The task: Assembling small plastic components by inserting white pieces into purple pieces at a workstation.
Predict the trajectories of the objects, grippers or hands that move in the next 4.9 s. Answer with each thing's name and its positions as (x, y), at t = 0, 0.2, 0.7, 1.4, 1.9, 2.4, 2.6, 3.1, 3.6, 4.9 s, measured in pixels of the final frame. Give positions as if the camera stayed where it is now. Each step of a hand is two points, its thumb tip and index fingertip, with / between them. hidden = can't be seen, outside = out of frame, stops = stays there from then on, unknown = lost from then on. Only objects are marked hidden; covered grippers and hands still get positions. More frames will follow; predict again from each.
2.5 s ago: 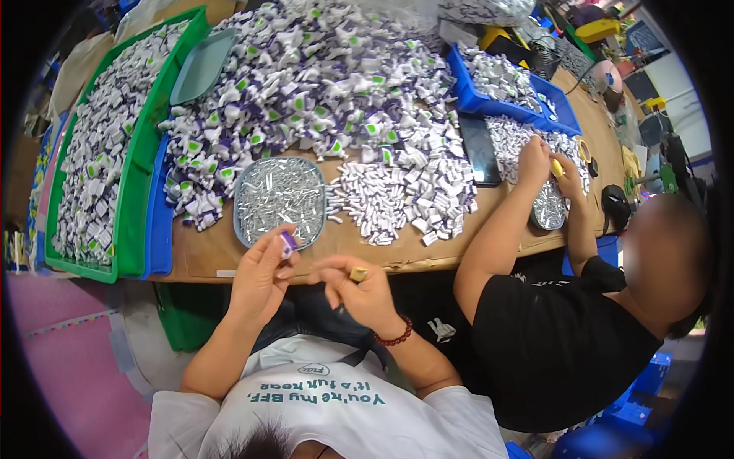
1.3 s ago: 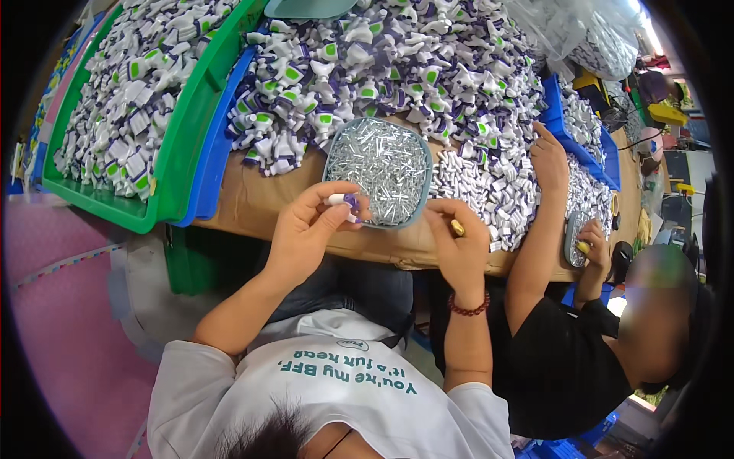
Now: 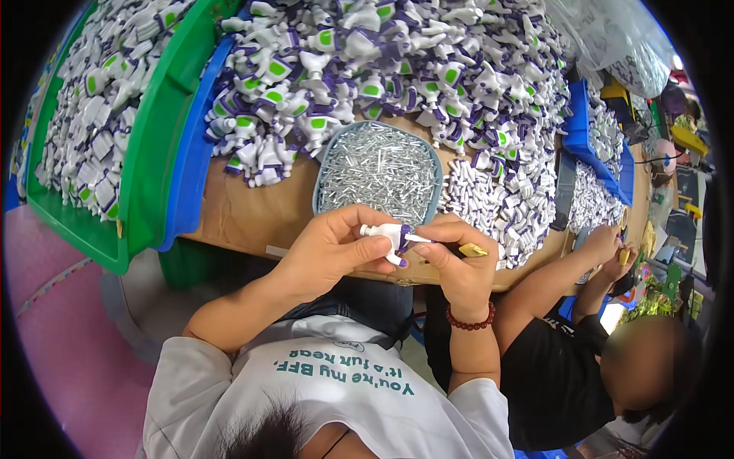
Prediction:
yellow-handled small tool: (471, 250) (463, 255) (453, 279) (521, 185) (540, 220) (468, 238) (466, 243) (457, 249) (453, 246) (379, 257)
white and purple toy body: (387, 236) (382, 239) (384, 237) (385, 244) (381, 229) (381, 223) (378, 223) (377, 227) (374, 230) (369, 243)
small white plastic peg: (419, 239) (411, 241) (401, 246) (410, 256) (407, 246) (404, 238) (401, 238) hidden hidden hidden
flat white and purple plastic piece: hidden hidden hidden hidden (505, 189) (414, 215) (409, 221) (401, 228) hidden hidden
left hand: (380, 240)/(389, 230) (374, 242)/(388, 233) (372, 233)/(388, 227) (382, 250)/(389, 235) (376, 235)/(387, 225) (372, 227)/(383, 219) (370, 225)/(380, 218) (375, 235)/(381, 222) (384, 243)/(383, 228) (367, 235)/(382, 255)
right hand: (415, 253)/(419, 236) (407, 255)/(410, 240) (405, 258)/(409, 246) (525, 191)/(526, 179) (499, 197)/(510, 179) (414, 229)/(419, 208) (415, 236)/(417, 218) (407, 241)/(408, 230) (405, 239)/(405, 222) (379, 268)/(374, 224)

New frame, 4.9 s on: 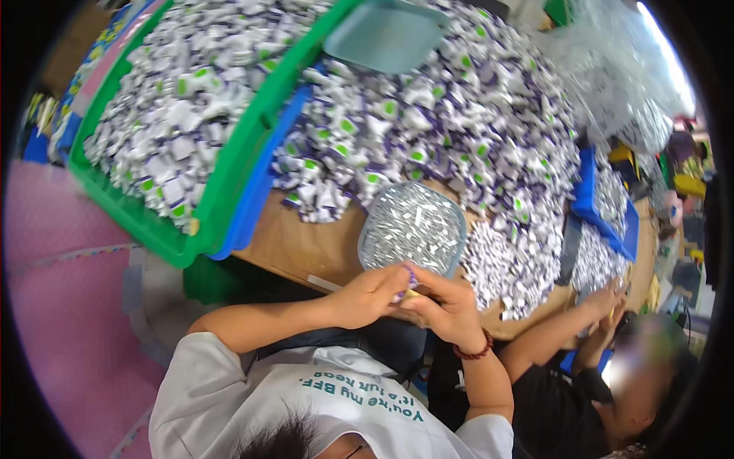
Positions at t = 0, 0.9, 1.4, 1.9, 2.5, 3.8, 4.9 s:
yellow-handled small tool: (412, 295) (453, 274) (460, 276) (430, 268) (454, 280) (469, 248) (501, 262)
white and purple toy body: hidden hidden hidden (356, 185) (410, 257) (401, 258) (395, 253)
left hand: (406, 275)/(413, 294) (331, 228)/(346, 203) (365, 195)/(381, 188) (360, 196)/(368, 177) (405, 260)/(416, 248) (402, 264)/(409, 249) (393, 258)/(403, 244)
right hand: (409, 304)/(411, 267) (443, 281)/(442, 264) (450, 279)/(451, 262) (435, 271)/(435, 264) (433, 276)/(436, 268) (468, 253)/(470, 240) (500, 263)/(501, 256)

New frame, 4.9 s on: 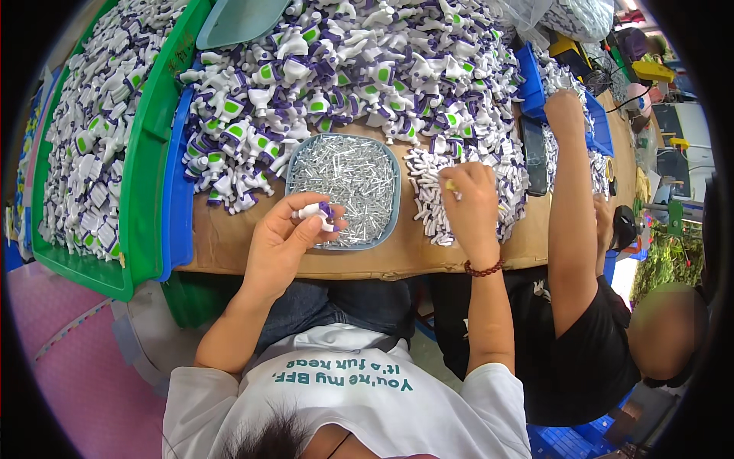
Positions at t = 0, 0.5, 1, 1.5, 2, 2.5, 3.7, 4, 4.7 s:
yellow-handled small tool: (452, 186) (424, 210) (408, 221) (405, 231) (391, 242) (389, 255) (479, 158) (465, 170) (415, 208)
white and purple toy body: (318, 213) (340, 221) (342, 220) (346, 225) (344, 220) (350, 215) (330, 214) (337, 212) (339, 215)
small white plastic peg: hidden (390, 204) (366, 212) (363, 220) (363, 216) hidden (357, 218) (364, 216) (364, 221)
flat white and purple plastic piece: hidden hidden hidden hidden hidden hidden hidden (422, 168) (367, 205)
left hand: (316, 219)/(324, 200) (339, 224)/(344, 210) (339, 226)/(344, 213) (339, 224)/(348, 217) (345, 237)/(350, 209) (348, 239)/(355, 227) (329, 222)/(336, 201) (333, 217)/(343, 201) (333, 219)/(344, 204)
right hand: (451, 187)/(449, 179) (393, 212)/(391, 198) (372, 225)/(366, 210) (372, 230)/(368, 219) (376, 230)/(369, 212) (380, 240)/(368, 221) (485, 161)/(480, 154) (437, 168)/(434, 156) (375, 211)/(369, 200)

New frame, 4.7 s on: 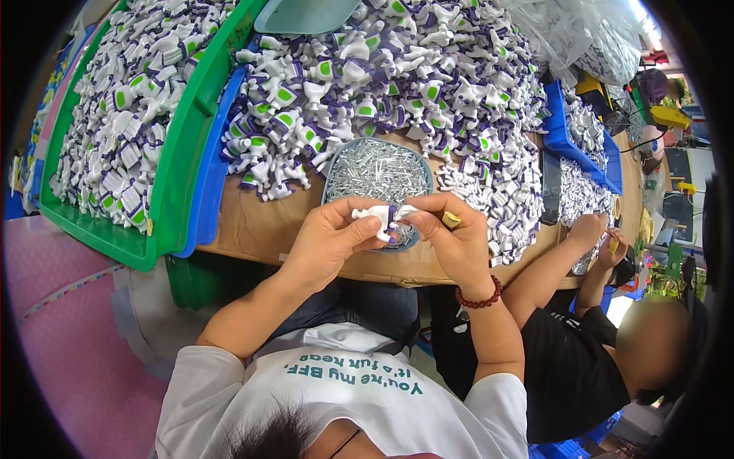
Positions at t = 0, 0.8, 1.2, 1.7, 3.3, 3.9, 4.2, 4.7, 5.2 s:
yellow-handled small tool: (450, 220) (432, 225) (435, 234) (390, 258) (417, 240) (420, 215) (385, 227) (386, 238) (382, 241)
white and purple toy body: (377, 217) (377, 220) (371, 211) (378, 238) (384, 243) (368, 200) (373, 218) (382, 217) (377, 229)
left hand: (372, 220)/(382, 208) (382, 235)/(382, 216) (374, 216)/(381, 224) (374, 218)/(385, 244) (388, 257)/(383, 247) (363, 181)/(376, 193) (370, 189)/(383, 219) (374, 201)/(385, 231) (378, 215)/(375, 239)
right hand: (413, 218)/(408, 207) (405, 223)/(402, 213) (423, 238)/(413, 186) (383, 269)/(381, 208) (391, 239)/(393, 233) (416, 226)/(412, 182) (379, 243)/(380, 182) (378, 252)/(377, 188) (375, 251)/(368, 199)

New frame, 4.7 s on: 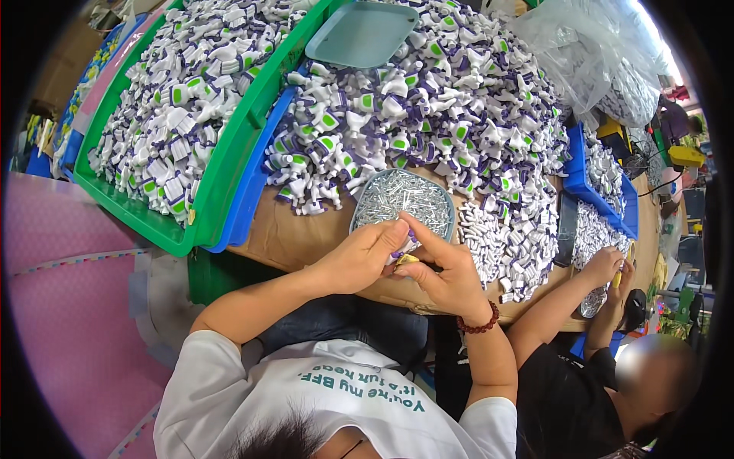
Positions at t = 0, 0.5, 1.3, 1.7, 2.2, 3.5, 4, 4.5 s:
yellow-handled small tool: (407, 260) (403, 263) (447, 239) (451, 242) (420, 243) (466, 233) (451, 248) (454, 247)
white and purple toy body: (406, 242) (400, 252) (365, 209) (269, 114) hidden hidden hidden hidden
left hand: (401, 226)/(407, 256) (402, 239)/(396, 261) (361, 205)/(378, 209) (247, 95)/(280, 88) (330, 190)/(339, 162) (403, 236)/(410, 222) (406, 234)/(412, 221) (409, 243)/(415, 226)
right hand: (399, 273)/(404, 215) (396, 272)/(395, 224) (440, 249)/(432, 227) (444, 252)/(436, 234) (424, 251)/(422, 235) (438, 242)/(439, 229) (423, 246)/(426, 238) (420, 248)/(425, 234)

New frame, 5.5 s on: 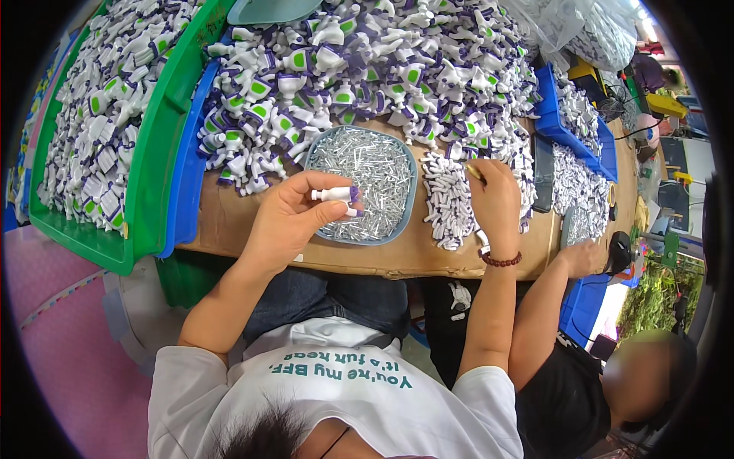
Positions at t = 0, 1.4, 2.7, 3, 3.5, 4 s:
yellow-handled small tool: (474, 172) (419, 210) (402, 235) (394, 251) (460, 199) (498, 174)
white and purple toy body: (338, 195) (363, 203) (364, 211) (363, 211) (350, 205) (353, 207)
small white plastic peg: hidden (385, 200) hidden hidden (373, 211) (376, 213)
left hand: (341, 205)/(346, 184) (360, 203)/(371, 194) (367, 241)/(375, 217) (361, 233)/(369, 221) (352, 217)/(358, 192) (352, 219)/(359, 194)
right hand: (478, 174)/(474, 167) (395, 207)/(391, 194) (395, 229)/(383, 209) (391, 238)/(382, 215) (456, 199)/(448, 185) (499, 175)/(493, 165)

